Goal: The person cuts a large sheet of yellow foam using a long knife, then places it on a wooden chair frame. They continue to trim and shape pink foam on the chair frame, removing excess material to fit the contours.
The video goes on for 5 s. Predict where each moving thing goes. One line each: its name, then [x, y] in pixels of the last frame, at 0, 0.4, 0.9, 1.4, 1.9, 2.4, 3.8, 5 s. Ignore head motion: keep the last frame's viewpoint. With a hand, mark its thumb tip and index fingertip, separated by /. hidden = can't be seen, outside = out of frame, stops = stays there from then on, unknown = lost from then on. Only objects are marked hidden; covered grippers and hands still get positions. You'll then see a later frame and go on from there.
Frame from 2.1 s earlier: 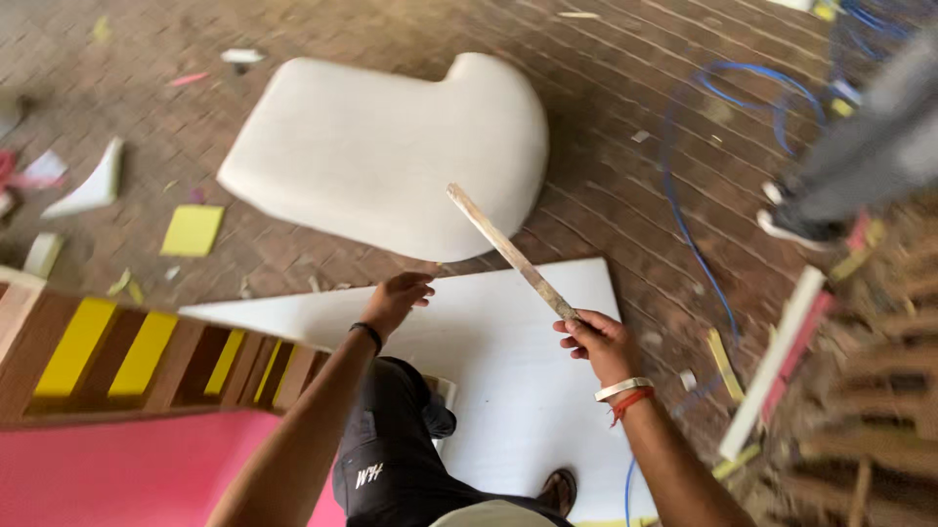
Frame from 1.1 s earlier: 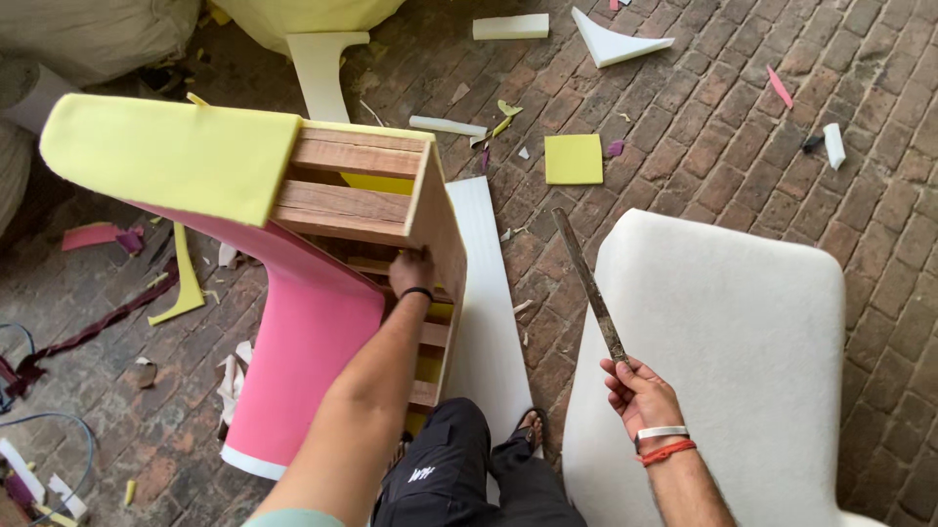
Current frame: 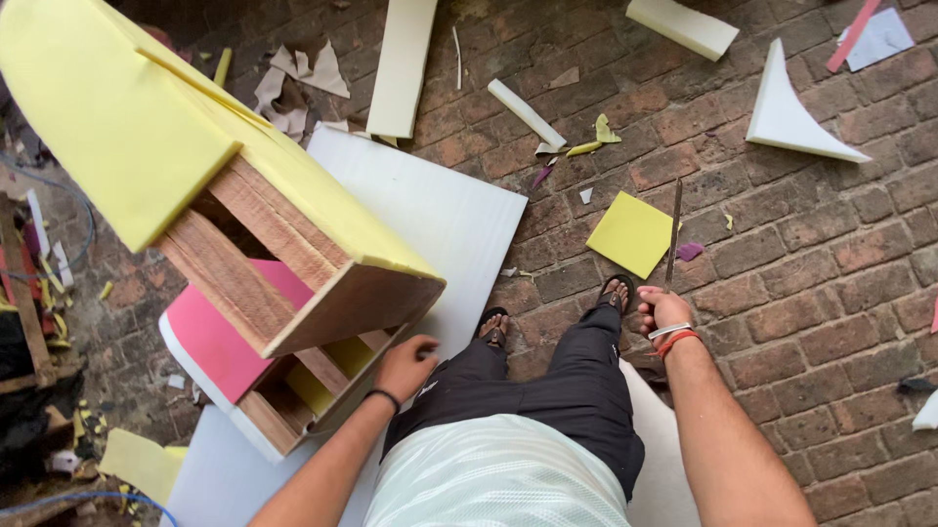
long metal knife blade: [674, 239] [671, 218] [656, 238] [663, 223] [573, 84] outside outside outside
wooden chair frame with pink and yellow foam: [249, 256] [311, 259] [345, 248] [319, 262] [208, 238] [150, 262] [120, 246] [120, 246]
square yellow foam sheet: [632, 234] [632, 234] [627, 238] [610, 230] [462, 160] [235, 211] [154, 351] [176, 341]
left hand: [435, 352]/[427, 334] [476, 251]/[458, 242] [407, 292]/[380, 271] [386, 324]/[363, 304] [368, 235]/[354, 228] [335, 224]/[308, 218] [189, 384]/[192, 412] [196, 363]/[202, 408]
right hand: [641, 287]/[637, 285] [663, 257]/[653, 253] [640, 246]/[636, 245] [619, 239]/[617, 231] [529, 167]/[518, 155] [268, 126]/[247, 131] [88, 244]/[57, 271] [127, 262]/[123, 262]

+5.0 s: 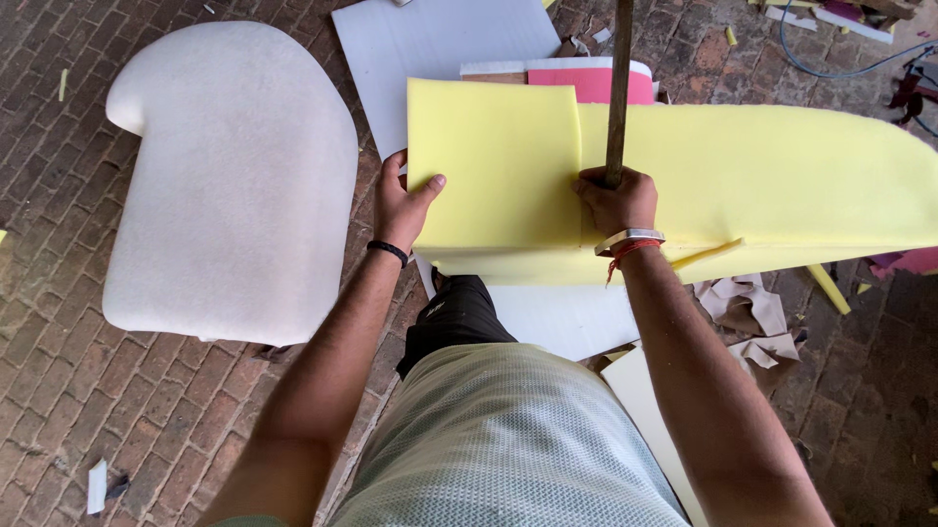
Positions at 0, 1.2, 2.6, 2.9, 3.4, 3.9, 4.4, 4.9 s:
long metal knife blade: [620, 81] [622, 81] [581, 53] [602, 49] [552, 49] [572, 33] [574, 44] [622, 64]
square yellow foam sheet: [494, 164] [494, 176] [508, 163] [514, 156] [511, 159] [514, 157] stops
left hand: [442, 176]/[416, 151] [421, 181]/[409, 165] [568, 221]/[563, 168] [563, 215]/[556, 167] [565, 183]/[555, 133] [562, 185]/[561, 138] [576, 197]/[571, 149] [588, 201]/[569, 142]
right hand: [579, 183]/[585, 180] [581, 184]/[583, 182] [594, 158]/[608, 145] [601, 158]/[614, 151] [585, 121]/[595, 121] [593, 123]/[603, 122] [596, 130]/[607, 119] [615, 166]/[621, 152]

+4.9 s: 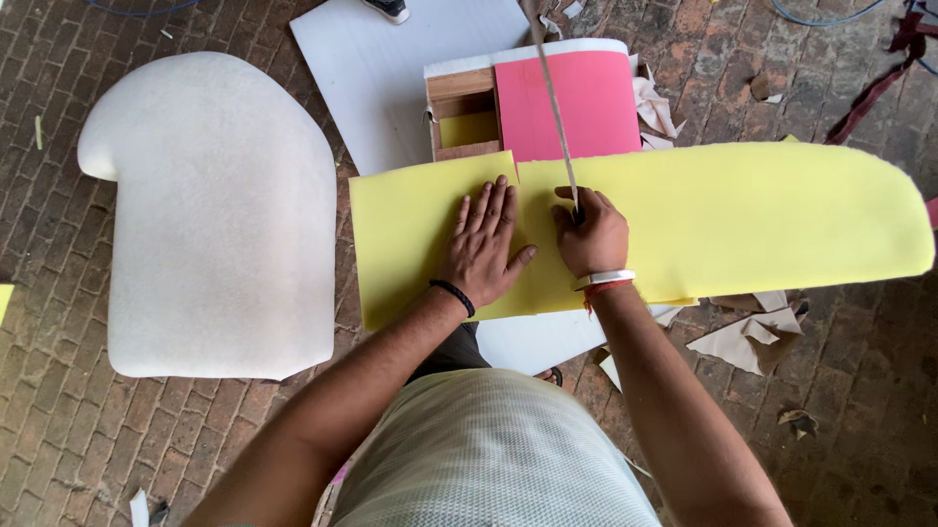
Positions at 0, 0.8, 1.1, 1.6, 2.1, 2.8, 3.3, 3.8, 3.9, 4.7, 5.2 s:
long metal knife blade: [553, 102] [567, 74] [581, 89] [623, 185] [568, 232] [401, 267] [381, 314] [562, 284] [558, 284] [512, 292] [549, 264]
square yellow foam sheet: [437, 239] [427, 333] stops
left hand: [535, 248]/[509, 188] [510, 227]/[475, 166] [433, 232]/[407, 178] [453, 262]/[447, 188] [453, 293]/[467, 220] [395, 198]/[405, 213] [409, 186]/[417, 199] [525, 233]/[529, 227] [526, 248]/[533, 238] [518, 285]/[528, 267] [535, 280]/[533, 276]
right hand: [559, 210]/[563, 194] [562, 184]/[564, 173] [566, 172]/[567, 162] [594, 190]/[600, 189] [522, 318]/[526, 305] [413, 364]/[427, 342] [395, 371]/[407, 370] [590, 361]/[593, 338] [590, 345]/[591, 325] [517, 352]/[528, 328] [583, 302]/[583, 279]

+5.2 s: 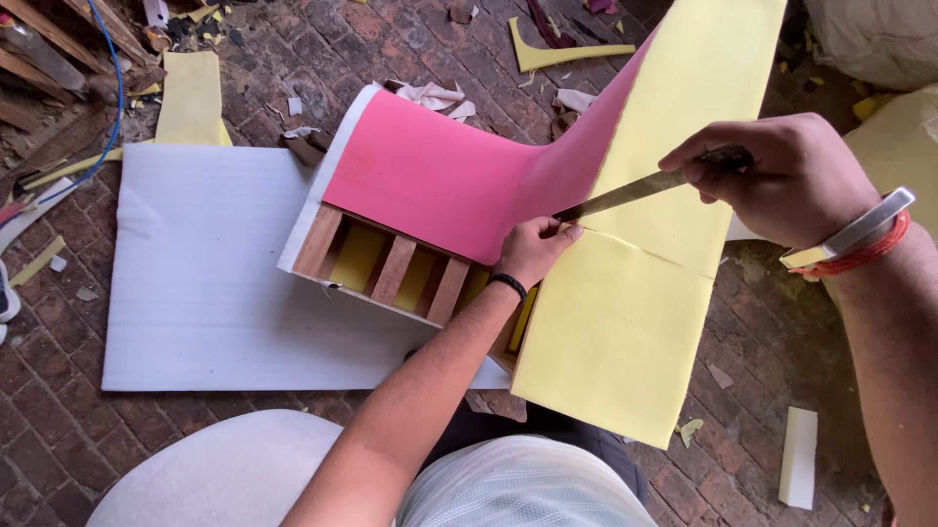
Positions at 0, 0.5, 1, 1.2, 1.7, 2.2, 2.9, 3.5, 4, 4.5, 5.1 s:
long metal knife blade: [645, 187] [638, 190] [621, 220] [615, 236] [582, 293] [596, 336] [542, 394] [745, 317] [633, 280] [628, 281] [695, 297]
flat yellow foam strip: hidden hidden hidden hidden hidden [544, 276] [521, 254] [442, 278] [441, 346] [472, 406] [511, 439]
left hand: [580, 231]/[565, 235] [579, 227]/[572, 231] [578, 225]/[569, 232] [580, 224]/[571, 228] [564, 270]/[541, 240] [547, 270]/[522, 229] [517, 259]/[492, 222] [450, 326]/[456, 304] [485, 379]/[478, 365] [503, 463]/[503, 444] [625, 295]/[622, 230]
right hand: [707, 172]/[685, 163] [666, 170]/[648, 159] [661, 184]/[650, 190] [655, 203]/[648, 207] [612, 272]/[606, 273] [627, 316]/[616, 314] [558, 384]/[552, 378] [731, 397]/[733, 400] [628, 368]/[631, 360] [628, 369]/[625, 360] [649, 376]/[648, 367]

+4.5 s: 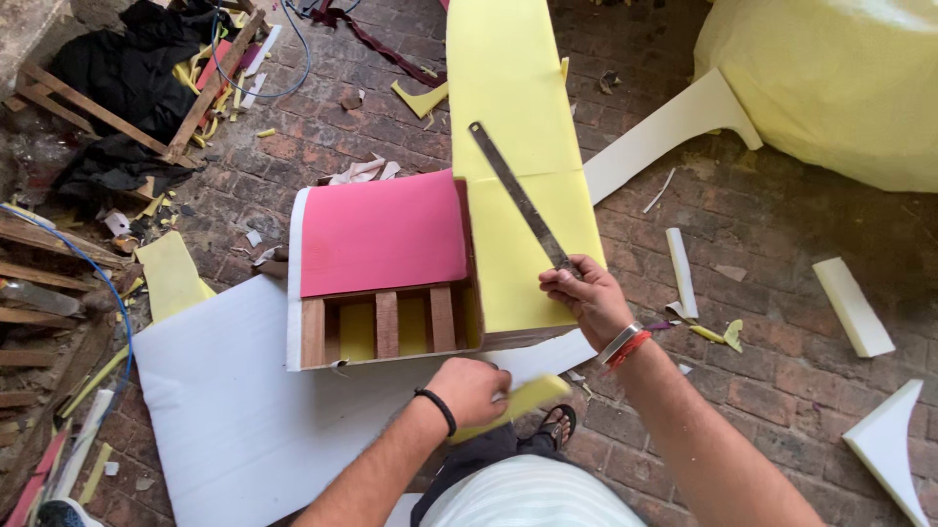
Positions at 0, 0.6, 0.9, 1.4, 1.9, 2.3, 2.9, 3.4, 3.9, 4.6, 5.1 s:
long metal knife blade: [522, 199] [577, 181] [660, 251] [640, 299] [636, 314] [631, 314] [606, 317] [611, 318] [541, 342] [588, 317] [655, 369]
flat yellow foam strip: [510, 407] [584, 424] [608, 429] [636, 436] stops
left hand: [500, 403]/[498, 390] [534, 215]/[503, 167] [540, 220]/[514, 168] [568, 280]/[567, 228] [580, 303]/[601, 268] [577, 331]/[605, 295] [597, 332]/[624, 295] [609, 319]/[639, 297] [623, 324]/[650, 288] [633, 309]/[655, 262] [618, 311]/[636, 260]
right hand: [564, 270]/[559, 264] [583, 266]/[579, 259] [618, 341]/[618, 333] [592, 353]/[583, 351] [564, 348]/[555, 344] [554, 350]/[546, 345] [534, 353]/[528, 350] [521, 356]/[512, 353] [491, 367]/[483, 364] [507, 355]/[502, 351] [572, 378]/[564, 371]

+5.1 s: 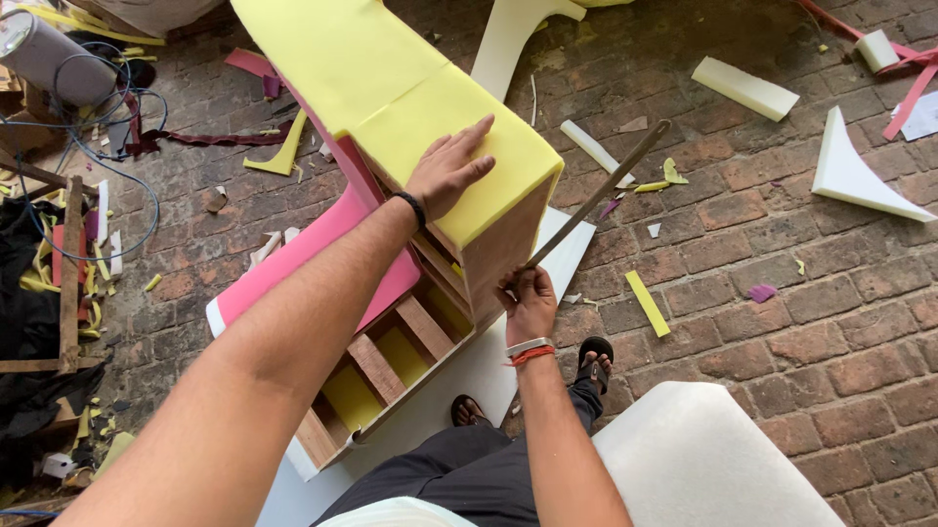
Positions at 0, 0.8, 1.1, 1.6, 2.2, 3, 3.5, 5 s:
long metal knife blade: [592, 202] [521, 240] [520, 237] [514, 234] [533, 194] [514, 207] [503, 260] [403, 137]
left hand: [506, 154]/[495, 105] [487, 193]/[474, 133] [486, 196]/[475, 136] [483, 203]/[471, 141] [473, 207]/[462, 147] [463, 214]/[450, 152] [439, 204]/[416, 152] [438, 206]/[355, 159]
right hand: [531, 265]/[520, 265] [492, 271]/[485, 272] [490, 282]/[478, 282] [479, 285]/[468, 286] [483, 275]/[473, 277] [475, 289]/[467, 295] [497, 308]/[489, 310] [430, 195]/[443, 191]

